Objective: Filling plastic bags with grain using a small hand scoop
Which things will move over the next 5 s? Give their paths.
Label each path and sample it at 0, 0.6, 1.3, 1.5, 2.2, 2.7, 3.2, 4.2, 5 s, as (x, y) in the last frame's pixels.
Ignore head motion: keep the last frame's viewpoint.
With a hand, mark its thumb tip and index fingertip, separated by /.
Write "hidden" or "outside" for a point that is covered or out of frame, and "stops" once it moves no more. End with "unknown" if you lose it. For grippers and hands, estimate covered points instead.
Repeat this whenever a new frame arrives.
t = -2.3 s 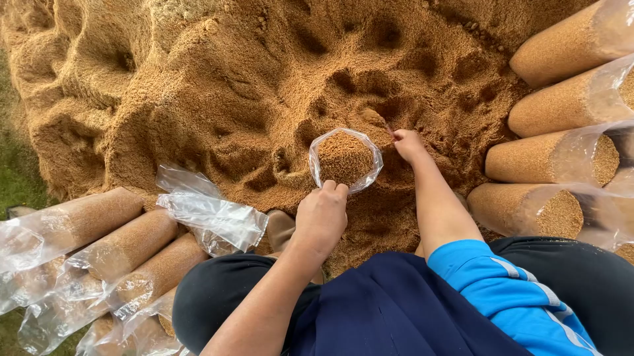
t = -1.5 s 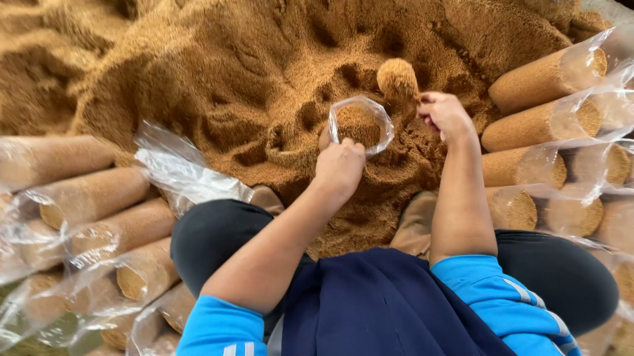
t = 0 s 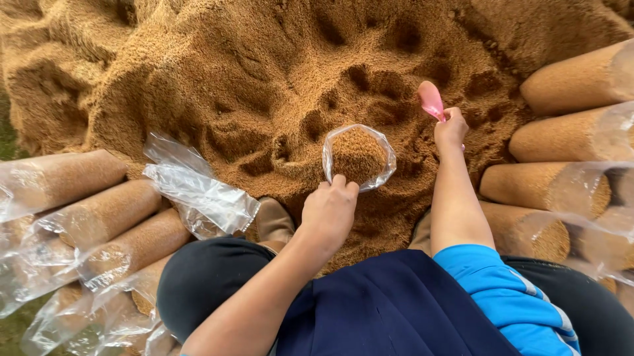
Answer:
pink plastic scoop: (433, 104) (382, 117) (405, 99) (396, 112) (449, 118) (451, 130) stops
clear plastic bag of grain: (358, 158) (363, 153) (365, 156) (370, 149) (380, 161) (376, 158) (373, 161) (380, 165) (383, 162)
left hand: (338, 199)/(344, 196) (344, 195)/(350, 193) (358, 185)/(359, 187) (358, 183)/(358, 185) (352, 167)/(348, 158) (352, 157)/(350, 153) (349, 152)/(351, 152) (348, 170)/(344, 150) (349, 170)/(351, 167)
right hand: (444, 125)/(441, 114) (402, 137)/(400, 128) (429, 141)/(423, 121) (411, 163)/(407, 143) (425, 130)/(429, 133) (407, 136)/(411, 138) (396, 133)/(395, 124) (436, 139)/(434, 129) (366, 148)/(356, 140)

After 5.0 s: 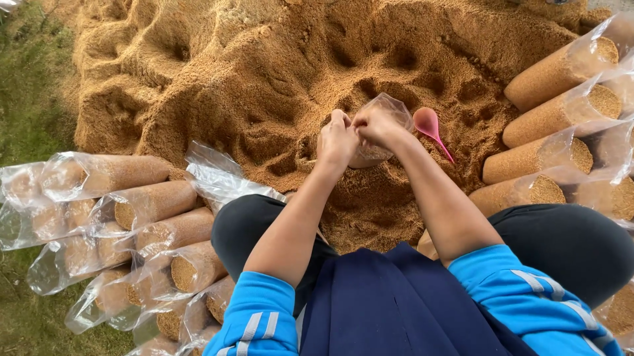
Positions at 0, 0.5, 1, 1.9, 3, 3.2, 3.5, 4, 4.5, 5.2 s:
pink plastic scoop: (430, 127) (430, 127) (430, 127) (403, 118) (417, 67) (397, 85) (394, 98) (387, 113) (377, 125) (378, 124)
clear plastic bag of grain: (376, 133) (378, 128) (378, 115) (377, 115) (372, 117) (367, 118) (372, 114) (383, 123) (382, 118) (380, 118)
left hand: (350, 130)/(352, 129) (348, 127)/(355, 118) (374, 142)/(376, 139) (368, 139)/(370, 145) (370, 145)/(375, 143) (370, 146)/(374, 140) (368, 142)/(374, 139) (361, 110)/(360, 104) (353, 110)/(355, 102) (355, 110)/(352, 103)
right hand: (363, 130)/(354, 126) (370, 126)/(365, 127) (439, 113)/(439, 111) (413, 128)/(409, 125) (439, 84)/(440, 76) (427, 101)/(421, 93) (420, 107)/(414, 101) (408, 122)/(404, 115) (397, 124)/(396, 120) (400, 119)/(395, 117)

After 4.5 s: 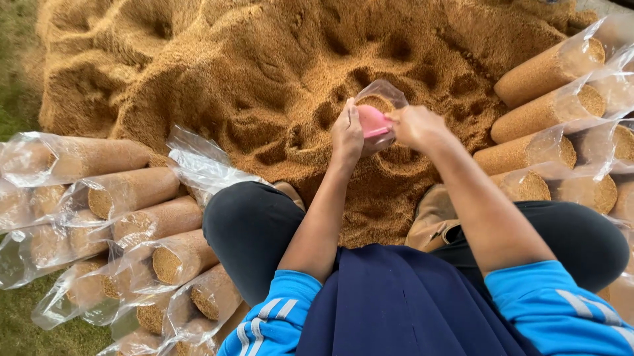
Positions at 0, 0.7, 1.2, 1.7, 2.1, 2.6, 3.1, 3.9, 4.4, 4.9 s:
pink plastic scoop: (374, 123) (375, 122) (385, 123) (389, 119) (391, 122) (392, 126) (379, 125) (374, 131) (373, 120) (368, 131)
clear plastic bag of grain: (378, 117) (377, 117) (370, 115) (371, 112) (388, 112) (373, 135) (369, 135) (373, 128) stops
left hand: (350, 107)/(351, 99) (353, 106)/(349, 100) (387, 141)/(385, 143) (377, 138)/(382, 141) (367, 105)/(373, 82) (371, 102)/(373, 102) (363, 103)/(368, 102) (355, 110)/(358, 110) (354, 109)/(357, 109) (355, 102)/(356, 103)
right hand: (395, 123)/(393, 119) (398, 118)/(393, 115) (401, 110)/(394, 114) (396, 114)/(398, 108) (409, 124)/(408, 136) (401, 149)/(403, 140) (393, 140)/(392, 135) (391, 146)/(393, 135) (387, 129)/(384, 122) (390, 137)/(386, 129)

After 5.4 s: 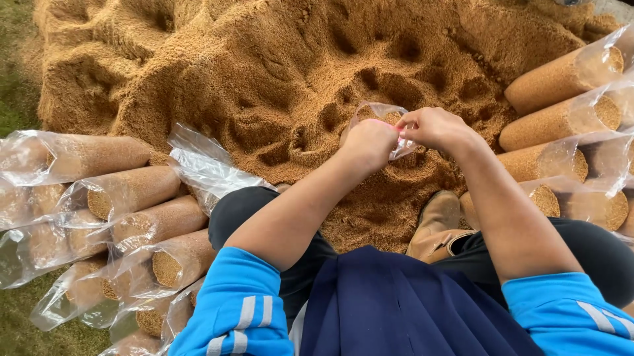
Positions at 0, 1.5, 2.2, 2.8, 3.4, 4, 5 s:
pink plastic scoop: (400, 136) (381, 130) (377, 125) (390, 130) (407, 83) (388, 123) (384, 135)
clear plastic bag of grain: (378, 127) (377, 137) (372, 139) (374, 135) (384, 119) (377, 135) (385, 125)
left hand: (392, 140)/(387, 144) (361, 123)/(358, 122) (354, 113)/(352, 111) (353, 111)/(354, 102) (421, 127)/(402, 102) (359, 141)/(373, 138) (361, 153)/(371, 147)
right hand: (407, 136)/(401, 132) (405, 137)/(402, 135) (392, 134)/(390, 138) (415, 139)/(407, 140) (408, 126)/(410, 111) (410, 132)/(415, 125) (413, 127)/(409, 125)

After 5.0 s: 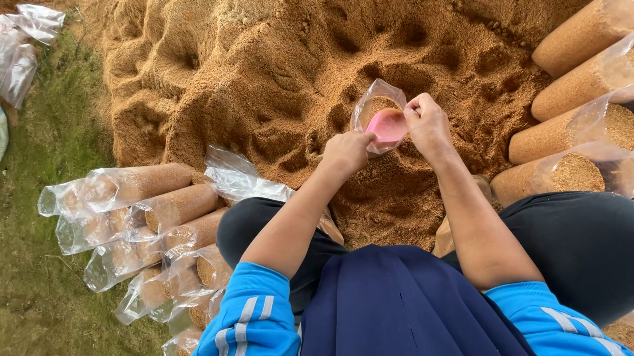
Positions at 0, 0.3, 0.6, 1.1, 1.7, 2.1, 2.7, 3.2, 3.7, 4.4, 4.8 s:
pink plastic scoop: (385, 127) (383, 134) (380, 138) (381, 125) (377, 116) (373, 115) (361, 100) (380, 117) (374, 113) (364, 112) (358, 115)
clear plastic bag of grain: (379, 118) (380, 120) (379, 123) (376, 123) (376, 122) (375, 123) (376, 129) (377, 120) (375, 120) (370, 124) (368, 127)
left hand: (364, 148)/(375, 141) (351, 147)/(371, 139) (350, 147)/(366, 144) (355, 144)/(374, 130) (362, 148)/(371, 130) (358, 141)/(371, 130) (336, 125)/(352, 120) (370, 146)/(371, 136) (357, 141)/(369, 129) (360, 137)/(360, 130) (352, 139)/(358, 134)

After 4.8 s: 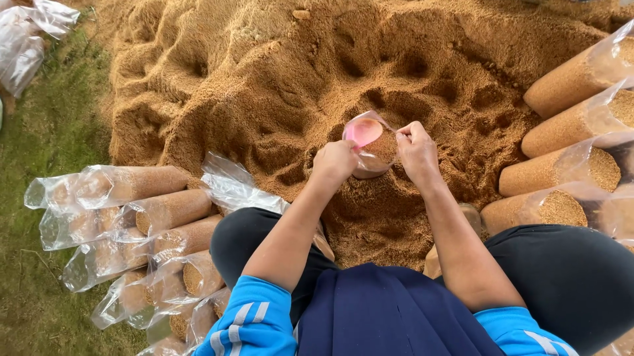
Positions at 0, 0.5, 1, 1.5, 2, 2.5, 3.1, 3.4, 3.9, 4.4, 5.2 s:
pink plastic scoop: (362, 133) (371, 145) (380, 149) (377, 157) (383, 146) (379, 138) (372, 132) (365, 136) (371, 110) (442, 100) (396, 143)
left hand: (355, 156)/(360, 152) (357, 169)/(364, 162) (363, 172)/(375, 162) (358, 174)/(366, 166) (366, 170)/(371, 162) (368, 162)/(369, 154) (364, 155)/(366, 148) (359, 158)/(361, 155) (351, 142)/(362, 136) (410, 156)/(426, 124) (377, 165)/(378, 163)
right hand: (403, 136)/(396, 136) (404, 135)/(397, 137) (403, 140)/(398, 138) (406, 139)/(402, 137) (402, 136)/(397, 135) (403, 136)/(396, 135) (402, 137)/(396, 135) (402, 136)/(395, 135) (408, 132)/(403, 130) (440, 118)/(433, 117) (406, 118)/(400, 126)

